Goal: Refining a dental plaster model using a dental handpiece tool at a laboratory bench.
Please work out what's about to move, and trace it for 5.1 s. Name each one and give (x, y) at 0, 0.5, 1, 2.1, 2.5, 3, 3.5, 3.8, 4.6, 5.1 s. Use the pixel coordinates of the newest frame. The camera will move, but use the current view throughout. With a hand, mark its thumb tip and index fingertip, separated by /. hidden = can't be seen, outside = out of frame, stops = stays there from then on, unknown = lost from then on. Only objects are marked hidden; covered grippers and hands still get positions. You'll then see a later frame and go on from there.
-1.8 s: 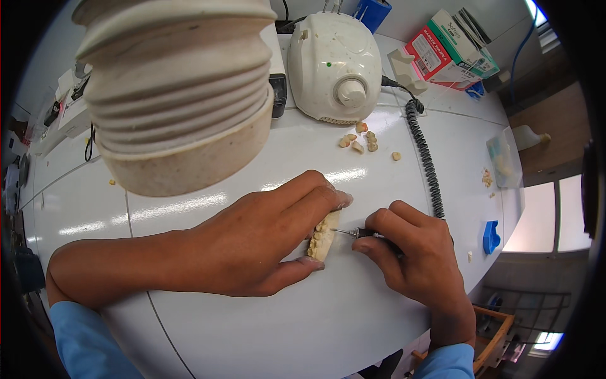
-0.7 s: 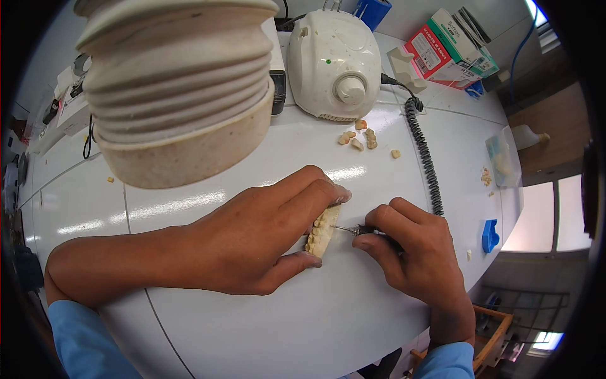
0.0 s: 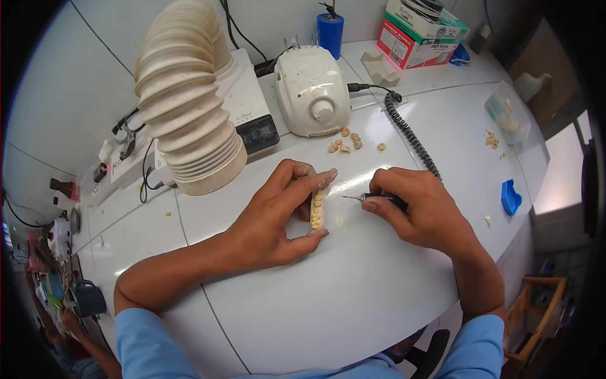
cream dental plaster model: (317, 208) (307, 211) (304, 207) (321, 214) (324, 209) (327, 212) (327, 212) (326, 208) (327, 212) (327, 216)
black dental handpiece with coiled cord: (384, 199) (376, 198) (376, 201) (376, 221) (377, 224) (376, 225) (375, 224) (375, 228) (375, 226) (376, 218)
left hand: (319, 238)/(337, 177) (310, 238)/(322, 181) (307, 230)/(313, 176) (325, 246)/(336, 181) (329, 241)/(332, 179) (331, 243)/(329, 184) (331, 244)/(330, 184) (329, 240)/(327, 180) (330, 243)/(331, 182) (326, 241)/(337, 183)
right hand: (365, 206)/(379, 198) (357, 203)/(373, 196) (358, 205)/(371, 197) (354, 232)/(375, 220) (356, 233)/(378, 226) (357, 233)/(382, 229) (355, 236)/(379, 228) (354, 237)/(379, 230) (354, 234)/(379, 228) (358, 225)/(380, 218)

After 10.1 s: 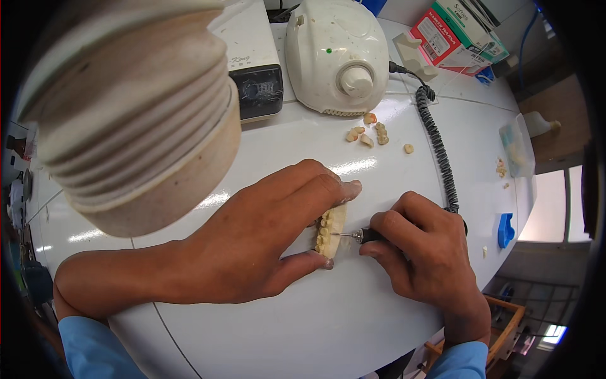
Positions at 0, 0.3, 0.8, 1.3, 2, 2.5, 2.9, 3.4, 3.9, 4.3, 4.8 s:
cream dental plaster model: (330, 231) (331, 231) (332, 232) (331, 231) (334, 232) (332, 231) (316, 218) (283, 195) (295, 206) (323, 211) (330, 217)
black dental handpiece with coiled cord: (383, 238) (385, 235) (385, 239) (390, 230) (395, 227) (401, 224) (374, 234) (342, 224) (358, 229) (397, 230) (394, 231)
left hand: (322, 265)/(358, 188) (322, 265)/(361, 186) (322, 264)/(360, 187) (321, 263)/(359, 187) (321, 263)/(364, 187) (320, 263)/(363, 190) (297, 254)/(337, 183) (272, 241)/(290, 148) (298, 240)/(299, 170) (320, 242)/(340, 198) (326, 250)/(340, 206)
right hand: (363, 248)/(382, 236) (362, 250)/(381, 237) (366, 244)/(384, 233) (368, 240)/(385, 229) (369, 239)/(384, 226) (374, 230)/(397, 214) (350, 255)/(373, 216) (328, 243)/(352, 214) (354, 230)/(376, 215) (362, 239)/(393, 225) (366, 239)/(394, 227)

